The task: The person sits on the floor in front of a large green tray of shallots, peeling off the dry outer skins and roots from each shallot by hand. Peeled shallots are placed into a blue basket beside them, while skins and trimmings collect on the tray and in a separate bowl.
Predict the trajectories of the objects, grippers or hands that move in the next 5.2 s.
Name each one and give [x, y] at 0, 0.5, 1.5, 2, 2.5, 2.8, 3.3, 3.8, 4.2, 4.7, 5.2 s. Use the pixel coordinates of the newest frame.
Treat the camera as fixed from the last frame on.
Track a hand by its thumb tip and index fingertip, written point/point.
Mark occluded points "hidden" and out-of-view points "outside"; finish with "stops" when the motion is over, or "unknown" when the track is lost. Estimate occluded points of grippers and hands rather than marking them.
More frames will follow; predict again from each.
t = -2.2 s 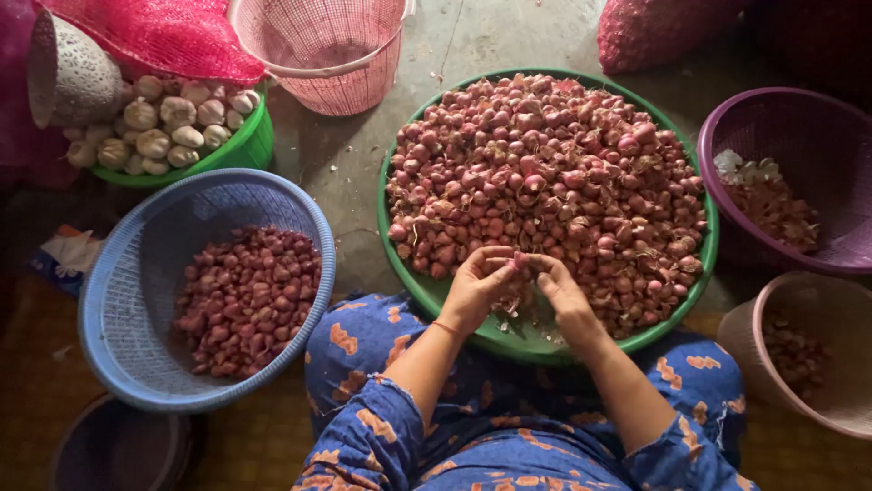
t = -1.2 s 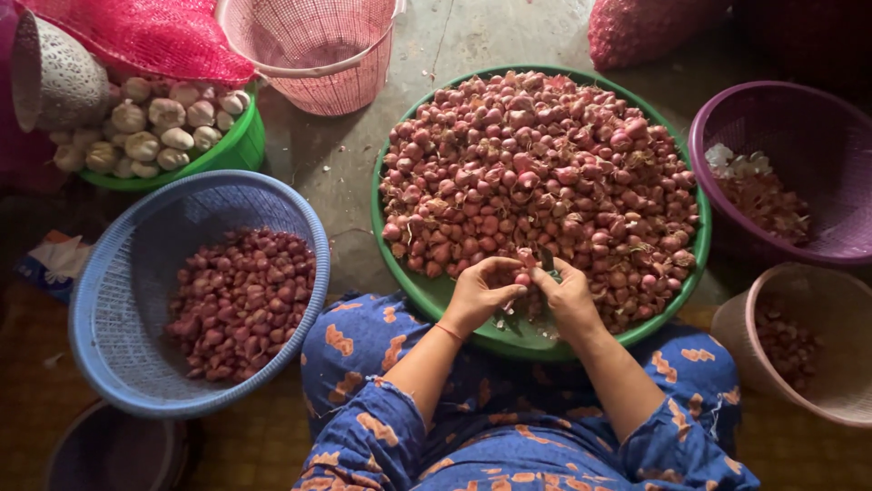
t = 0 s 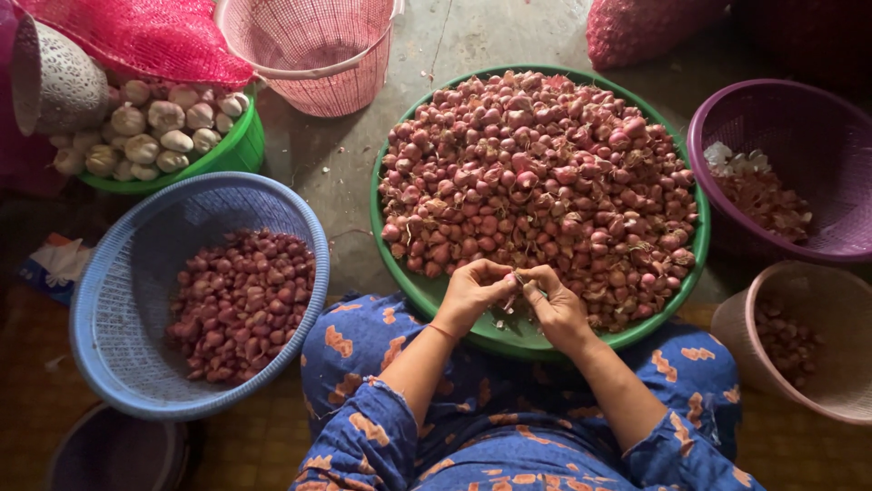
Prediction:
small knife with teal handle: [531, 284] [545, 284] [558, 276] [548, 281] [570, 285] [538, 295] [537, 291] [554, 268] [556, 266] [546, 274] [538, 272]
left hand: [511, 281]/[512, 274] [513, 278]/[518, 279] [505, 298]/[499, 292] [486, 262]/[483, 260] [502, 281]/[497, 283] [505, 289]/[503, 289] [513, 291]/[508, 287] [527, 284]/[522, 281] [523, 286]/[522, 282] [526, 281]/[519, 277] [515, 279]/[509, 277]
right hand: [526, 287]/[518, 278] [527, 285]/[533, 255] [541, 278]/[542, 262] [529, 288]/[530, 283] [553, 291]/[558, 268] [534, 302]/[538, 290] [525, 300]/[533, 283] [529, 276]/[532, 275] [531, 274]/[534, 272] [531, 275]/[536, 272] [525, 274]/[521, 264]

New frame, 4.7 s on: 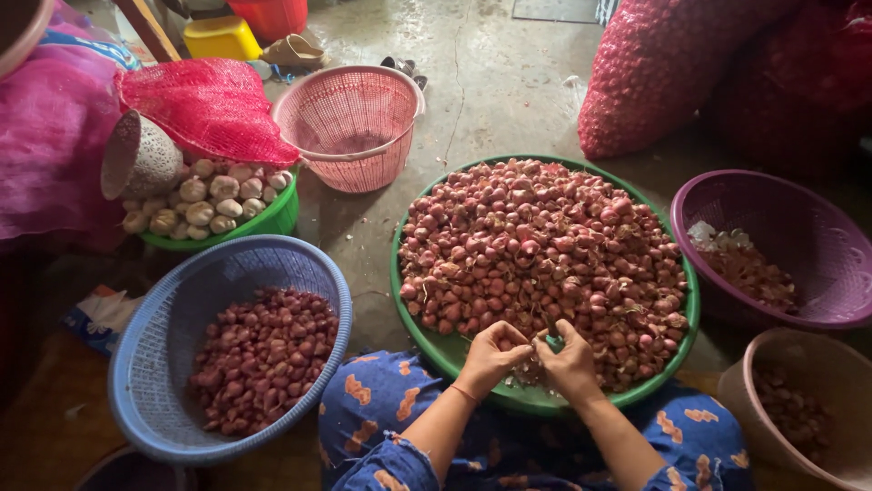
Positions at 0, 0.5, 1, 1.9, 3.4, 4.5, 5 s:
small knife with teal handle: [552, 340] [544, 338] [549, 330] [538, 348] [528, 348] [537, 349] [541, 346]
left hand: [532, 345]/[525, 341] [522, 343]/[516, 341] [418, 322]/[406, 273] [512, 325]/[510, 326] [517, 340]/[515, 336] [515, 342]/[506, 323] [513, 346]/[514, 328]
right hand: [537, 340]/[542, 338] [531, 339]/[527, 328] [531, 332]/[527, 318] [516, 349]/[515, 337] [528, 343]/[518, 333] [536, 346]/[525, 330] [545, 339]/[531, 327]

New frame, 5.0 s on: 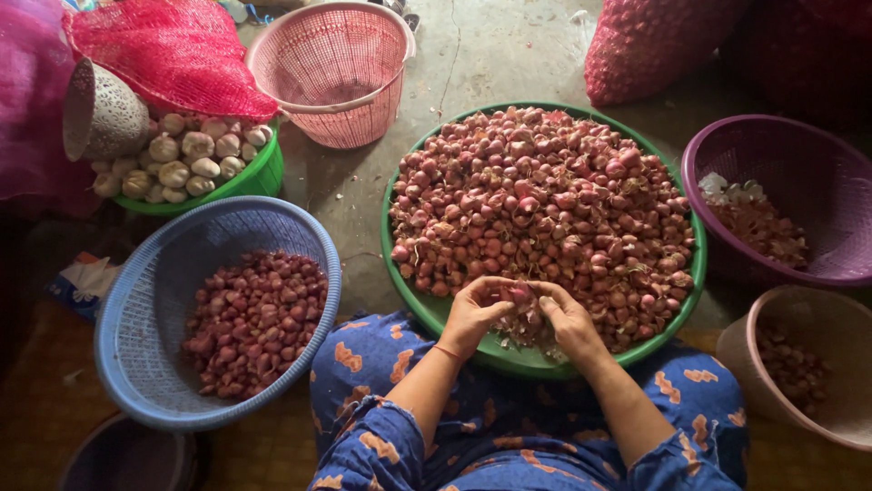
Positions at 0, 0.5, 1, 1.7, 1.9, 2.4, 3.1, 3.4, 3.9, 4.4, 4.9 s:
large pink shallot: [515, 293] [520, 302] [516, 302] hidden hidden hidden hidden hidden hidden [487, 295] [487, 294]
shallot: hidden hidden hidden [479, 290] [504, 297] [516, 297] [521, 303] [519, 301] [515, 296] stops
left hand: [511, 306]/[512, 287] [521, 311]/[522, 291] [509, 301]/[510, 286] [482, 284]/[476, 285] [501, 297]/[501, 295] [513, 303]/[510, 297] [518, 308]/[517, 304] [511, 303]/[514, 302] [510, 303]/[508, 289] stops
right hand: [544, 298]/[529, 286] [535, 297]/[539, 298] [533, 303]/[533, 285] [520, 310]/[520, 288] [508, 307]/[507, 299] [522, 297]/[519, 294] [525, 303]/[518, 293] [520, 309]/[519, 304] [541, 302]/[527, 286] [532, 309]/[521, 288] [531, 310]/[519, 291]

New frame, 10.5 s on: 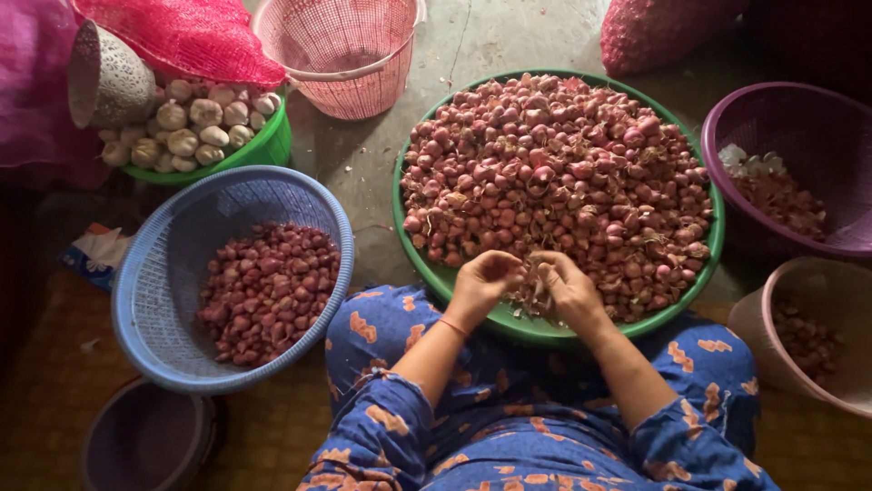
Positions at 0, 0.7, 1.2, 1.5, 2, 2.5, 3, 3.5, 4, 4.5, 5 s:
small knife with teal handle: [542, 281] [536, 290] [534, 287] [533, 288] [533, 280] [544, 284] [554, 267] [556, 270] [537, 276] [553, 291] [565, 269]
shallot: [523, 269] [511, 263] [515, 261] [515, 259] [517, 267] [507, 257] hidden hidden hidden hidden hidden
left hand: [521, 277]/[519, 266] [503, 258]/[508, 259] [507, 262]/[511, 259] [511, 266]/[514, 257] [513, 268]/[512, 262] [499, 259]/[501, 248] [507, 262]/[509, 262] [528, 277]/[528, 271] [520, 268]/[520, 267] [529, 280]/[525, 275] [482, 235]/[477, 245]
right hand: [544, 272]/[535, 265] [543, 276]/[529, 260] [541, 278]/[526, 261] [539, 280]/[524, 263] [536, 280]/[523, 263] [554, 274]/[539, 253] [551, 267]/[546, 255] [539, 276]/[536, 273] [536, 282]/[530, 264] [552, 268]/[544, 257] [545, 270]/[552, 248]

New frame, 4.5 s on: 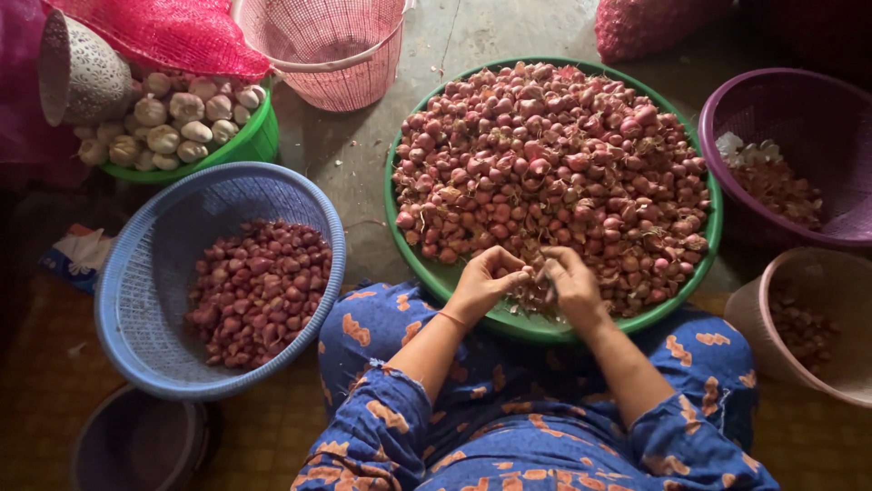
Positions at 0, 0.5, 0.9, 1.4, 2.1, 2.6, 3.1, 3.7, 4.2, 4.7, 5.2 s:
small knife with teal handle: [549, 284] [561, 261] [556, 267] [545, 272] [550, 261] [529, 266] [539, 276] [536, 270] stops
left hand: [524, 273]/[521, 269] [477, 229]/[472, 238] [480, 261]/[484, 256] [498, 281]/[491, 264] [514, 262]/[513, 258] [514, 263]/[510, 259] [520, 270]/[517, 260] [517, 265]/[516, 251] [513, 260]/[512, 246] [510, 259]/[515, 249] [511, 263]/[510, 254]
right hand: [548, 261]/[539, 250] [541, 264]/[548, 241] [535, 269]/[537, 254] [524, 274]/[526, 258] [537, 264]/[531, 255] [525, 270]/[519, 254] [543, 266]/[534, 250] [544, 272]/[530, 256] [540, 274]/[528, 253] [532, 271]/[521, 258] [529, 274]/[518, 258]

